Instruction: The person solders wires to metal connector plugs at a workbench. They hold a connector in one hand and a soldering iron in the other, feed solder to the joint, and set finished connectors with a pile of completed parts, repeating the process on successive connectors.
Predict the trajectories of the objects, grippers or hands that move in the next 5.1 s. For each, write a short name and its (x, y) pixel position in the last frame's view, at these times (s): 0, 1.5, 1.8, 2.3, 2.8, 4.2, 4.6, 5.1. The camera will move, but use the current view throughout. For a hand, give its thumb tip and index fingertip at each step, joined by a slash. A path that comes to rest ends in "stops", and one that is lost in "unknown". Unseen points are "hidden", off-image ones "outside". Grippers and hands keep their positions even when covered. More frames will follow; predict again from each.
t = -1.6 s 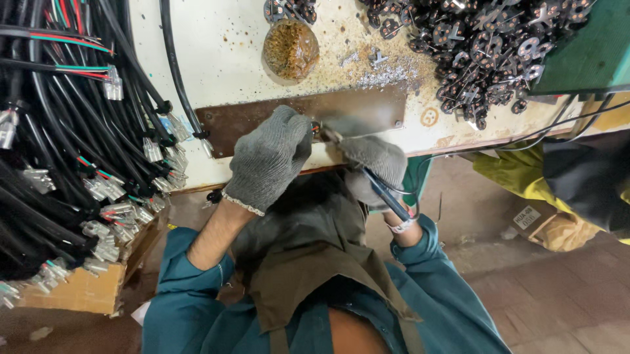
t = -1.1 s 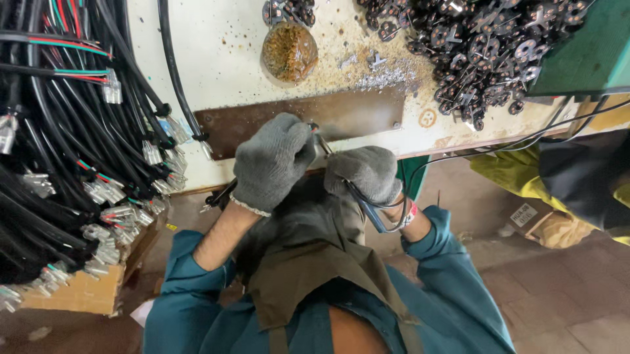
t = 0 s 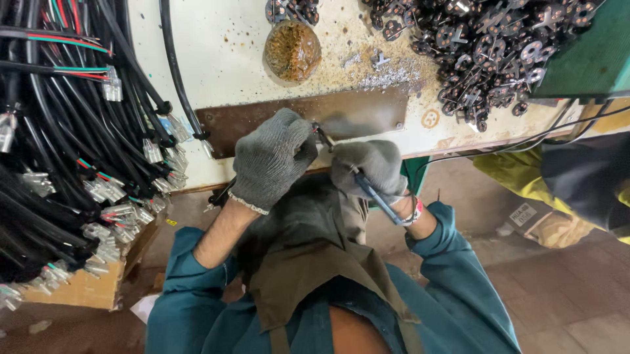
blue-handled soldering iron: (360, 179) (412, 72) (386, 166) (370, 151) (398, 176) (357, 149) (370, 154) (370, 152)
black cable with colored wires: (226, 189) (225, 193) (226, 192) (225, 192) (228, 188) (285, 152) hidden hidden
black cable with colored wires: (171, 54) (171, 54) (171, 54) (171, 54) (171, 54) (171, 54) (167, 44) (162, 30)
left hand: (311, 138)/(306, 136) (312, 137)/(312, 133) (311, 136)/(310, 133) (310, 134)/(308, 134) (312, 138)/(309, 138) (287, 163)/(284, 142) (300, 93)/(278, 47) (175, 70)/(159, 48)
right hand: (334, 171)/(336, 171) (397, 43)/(414, 43) (358, 127)/(375, 127) (346, 133)/(355, 121) (362, 150)/(364, 137) (329, 134)/(354, 123) (342, 135)/(363, 128) (339, 133)/(359, 125)

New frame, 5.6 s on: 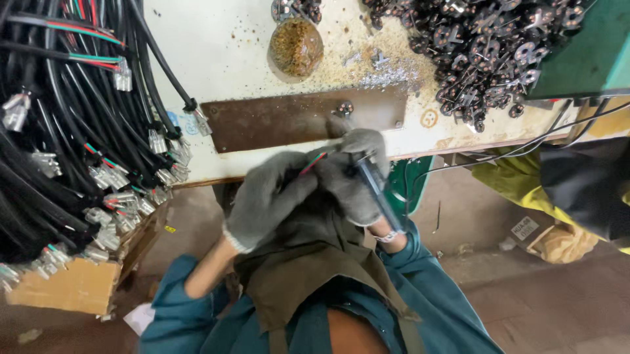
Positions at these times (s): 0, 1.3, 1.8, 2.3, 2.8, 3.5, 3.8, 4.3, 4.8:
blue-handled soldering iron: (365, 170) (367, 169) (372, 170) (371, 171) (377, 153) (347, 154) (372, 175) (367, 173) (366, 175)
black cable with colored wires: (293, 175) (293, 173) (296, 173) (294, 175) (265, 114) (284, 142) (223, 189) (227, 186) (229, 183)
round metal connector: (345, 108) (345, 108) (345, 108) (345, 108) (345, 108) (315, 122) stops
left hand: (306, 181)/(303, 165) (306, 171)/(304, 162) (314, 178)/(316, 174) (310, 171)/(311, 171) (286, 97)/(277, 99) (300, 136)/(294, 131) (306, 134)/(304, 129) (310, 134)/(306, 129) (314, 132)/(307, 125)
right hand: (333, 160)/(363, 141) (323, 177)/(335, 154) (324, 178)/(329, 168) (327, 171)/(332, 161) (347, 130)/(372, 127) (314, 148)/(335, 133) (341, 159)/(354, 146) (345, 162)/(346, 150) (340, 162)/(341, 151)

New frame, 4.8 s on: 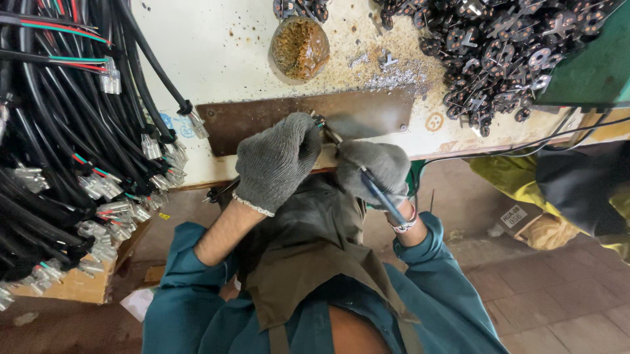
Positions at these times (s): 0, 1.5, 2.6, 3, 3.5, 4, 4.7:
blue-handled soldering iron: (367, 177) (363, 173) (377, 163) (358, 138) (333, 181) (373, 167) (378, 162)
black cable with colored wires: (227, 187) (229, 187) (229, 186) (229, 186) (303, 137) (295, 153) (297, 162)
left hand: (316, 133)/(309, 126) (319, 142)/(313, 129) (316, 137)/(317, 125) (318, 143)/(317, 127) (320, 133)/(308, 133) (314, 155)/(307, 136) (315, 162)/(316, 154)
right hand: (341, 162)/(343, 151) (345, 159)/(343, 152) (357, 139)/(360, 135) (325, 123)/(356, 103) (325, 168)/(323, 162) (335, 163)/(351, 142) (337, 163)/(343, 142)

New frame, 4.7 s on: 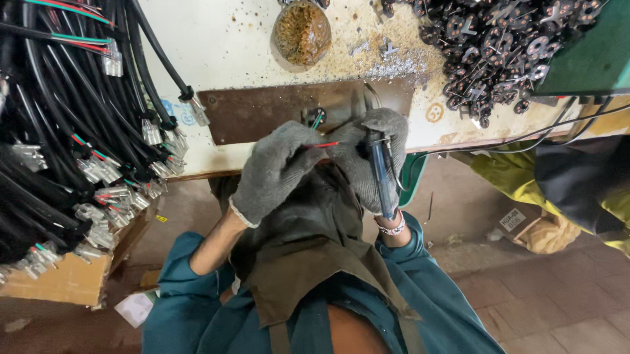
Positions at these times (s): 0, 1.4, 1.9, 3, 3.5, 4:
blue-handled soldering iron: (378, 155) (354, 161) (356, 156) (363, 176) (367, 172) (364, 171)
black cable with colored wires: (297, 153) (296, 157) (227, 179) stops
round metal connector: (317, 116) (315, 133) (321, 124) (320, 120) stops
left hand: (316, 152)/(316, 143) (316, 157)/(311, 148) (314, 136)/(309, 126) (315, 133)/(311, 121) stops
right hand: (337, 157)/(343, 135) (330, 147)/(342, 137) (325, 142)/(339, 128) (340, 164)/(346, 151) (344, 152)/(346, 147) (344, 153)/(345, 147)

